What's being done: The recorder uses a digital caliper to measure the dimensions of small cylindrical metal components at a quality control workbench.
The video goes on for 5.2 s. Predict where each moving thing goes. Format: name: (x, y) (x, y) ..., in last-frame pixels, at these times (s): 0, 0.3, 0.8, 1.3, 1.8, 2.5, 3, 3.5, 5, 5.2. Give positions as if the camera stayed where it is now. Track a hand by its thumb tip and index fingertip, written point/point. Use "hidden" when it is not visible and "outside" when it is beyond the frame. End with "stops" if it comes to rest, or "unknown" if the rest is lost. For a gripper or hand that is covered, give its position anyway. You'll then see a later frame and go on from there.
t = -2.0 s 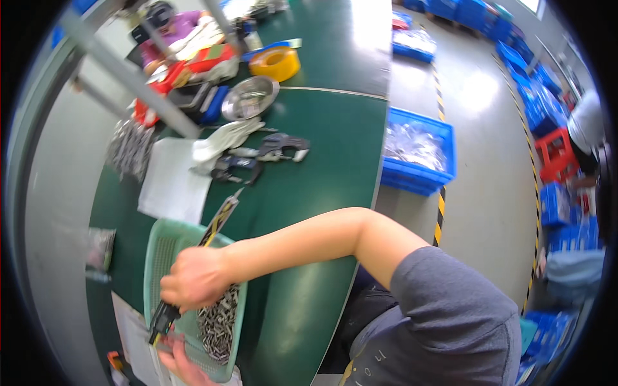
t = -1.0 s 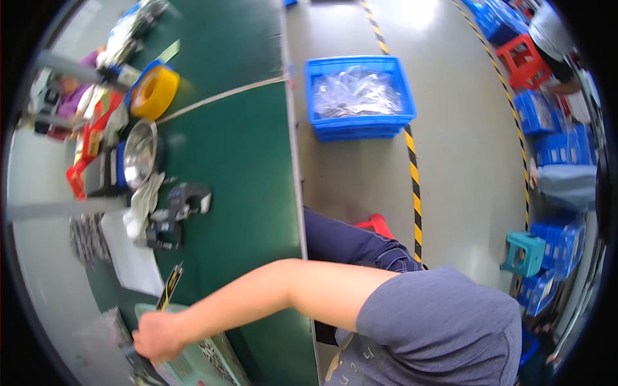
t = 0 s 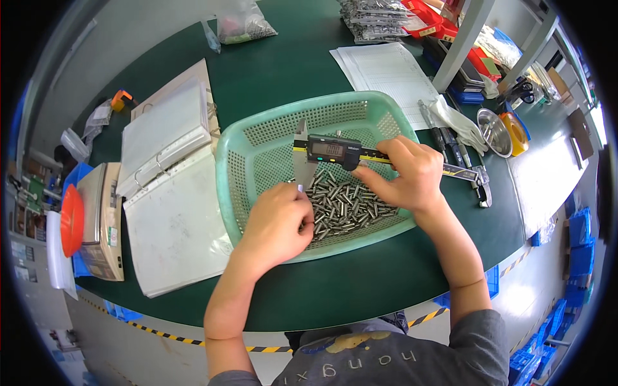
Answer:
digital caliper: (346, 153) (352, 133) (369, 143) (376, 172) (369, 142) (367, 143) (361, 146) (357, 135) (359, 145) (361, 146)
small metal pin: hidden (301, 196) (304, 186) (298, 179) (300, 181) (300, 179) (301, 183) (285, 184) (297, 183) (299, 184)
left hand: (304, 221)/(302, 219) (302, 192)/(298, 192) (302, 190)/(296, 177) (298, 186)/(295, 175) (298, 186)/(293, 174) (297, 185)/(293, 172) (297, 189)/(292, 176) (294, 190)/(285, 179) (295, 191)/(290, 176) (298, 191)/(293, 177)
right hand: (360, 169)/(382, 154) (360, 152)/(389, 142) (362, 169)/(394, 147) (367, 177)/(392, 129) (378, 162)/(376, 126) (372, 162)/(381, 133) (369, 164)/(388, 147) (366, 157)/(377, 134) (368, 164)/(379, 140) (367, 165)/(382, 144)

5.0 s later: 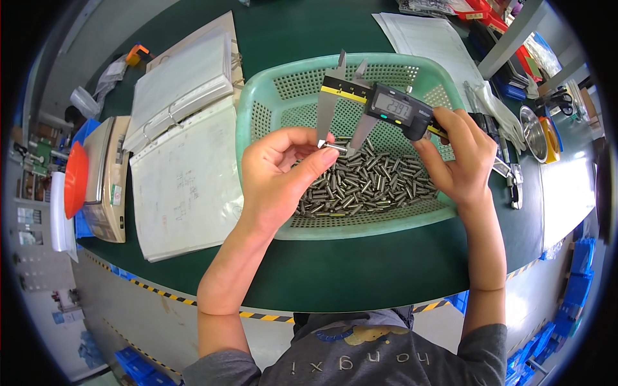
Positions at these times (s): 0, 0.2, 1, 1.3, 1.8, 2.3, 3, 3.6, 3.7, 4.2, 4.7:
digital caliper: (409, 115) (412, 116) (445, 103) (465, 94) (481, 93) (491, 107) (438, 114) (417, 117) (413, 119) (403, 115) (414, 115)
small metal pin: (335, 147) (338, 148) (371, 139) (382, 129) (379, 129) (378, 143) (373, 157) (358, 163) (356, 162) hidden hidden
left hand: (333, 155)/(328, 138) (336, 156)/(331, 139) (371, 145)/(366, 139) (380, 138)/(375, 135) (379, 141)/(376, 136) (374, 148)/(374, 136) (369, 167)/(364, 148) (353, 173)/(353, 153) (353, 175)/(351, 155) (339, 202)/(341, 187) (340, 161)/(336, 152)
right hand: (416, 137)/(433, 113) (415, 139)/(435, 118) (460, 127)/(462, 104) (478, 121)/(482, 99) (488, 122)/(493, 99) (484, 128)/(495, 110) (443, 137)/(451, 111) (421, 141)/(440, 122) (418, 141)/(439, 124) (410, 139)/(433, 123) (425, 138)/(440, 112)

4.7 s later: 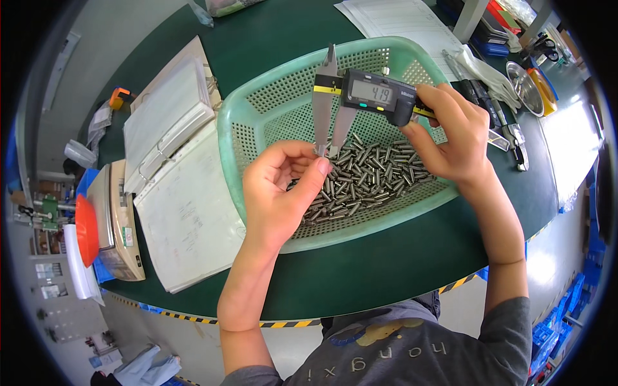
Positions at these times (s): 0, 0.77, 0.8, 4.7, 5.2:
digital caliper: (392, 99) (386, 105) (387, 104) (325, 149) (326, 140)
small metal pin: (323, 159) (337, 161) (337, 160) hidden hidden
left hand: (326, 164)/(320, 156) (339, 175)/(332, 155) (340, 175)/(332, 153) (274, 136)/(295, 156) (288, 127)/(308, 147)
right hand: (409, 120)/(417, 90) (396, 130)/(414, 105) (396, 130)/(416, 105) unknown

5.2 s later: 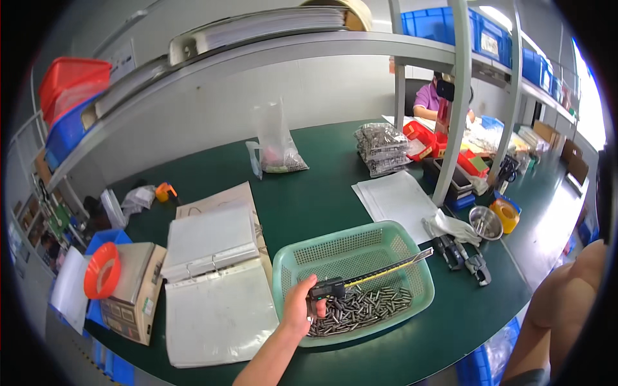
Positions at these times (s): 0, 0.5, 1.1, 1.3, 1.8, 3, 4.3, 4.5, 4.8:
digital caliper: (334, 288) (337, 289) (363, 262) (365, 264) (364, 269) (368, 265) (371, 261) (366, 268) (362, 273)
small metal pin: hidden hidden hidden (332, 307) (322, 300) (322, 295) hidden hidden hidden
left hand: (311, 276)/(321, 291) (302, 272)/(320, 285) (332, 318)/(333, 312) (329, 310)/(328, 307) (317, 302)/(317, 296) (318, 298)/(314, 290) (329, 322)/(330, 317) (327, 312)/(327, 306) (327, 305)/(321, 290)

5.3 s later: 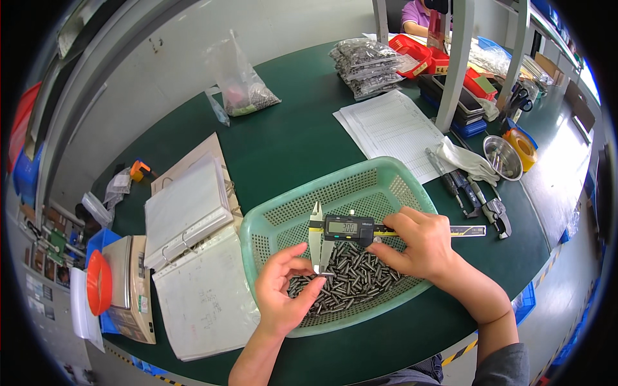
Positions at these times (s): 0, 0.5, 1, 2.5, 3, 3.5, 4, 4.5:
digital caliper: (360, 230) (363, 216) (363, 224) (363, 226) (362, 231) (367, 212) (363, 224) (364, 227)
left hand: (324, 281)/(303, 246) (327, 294)/(324, 284) (321, 276)/(320, 263) (321, 276)/(298, 247) (329, 285)/(299, 244) (326, 294)/(323, 287) (316, 270)/(313, 265) (310, 274)/(311, 268)
right hand: (371, 248)/(389, 228) (374, 236)/(390, 215) (375, 242)/(384, 216) (374, 243)/(388, 222) (372, 248)/(392, 230) (378, 231)/(392, 213) (375, 241)/(388, 221) (375, 244)/(393, 226)

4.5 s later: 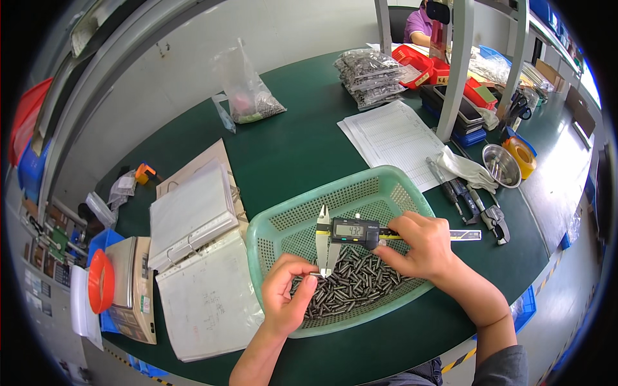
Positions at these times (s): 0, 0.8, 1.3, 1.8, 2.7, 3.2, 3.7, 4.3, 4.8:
left hand: (314, 277)/(315, 271) (324, 286)/(319, 285) (326, 281)/(317, 275) (325, 283)/(320, 272) (313, 275)/(303, 253) (317, 278)/(307, 254) (337, 302)/(328, 291) (321, 280)/(321, 274) (303, 272)/(311, 264)
right hand: (377, 248)/(394, 231) (379, 239)/(389, 218) (377, 252)/(383, 230) (376, 252)/(383, 229) (378, 248)/(385, 225) (371, 255)/(383, 235) (375, 243)/(389, 226) (376, 244)/(386, 225) (373, 256)/(380, 232)

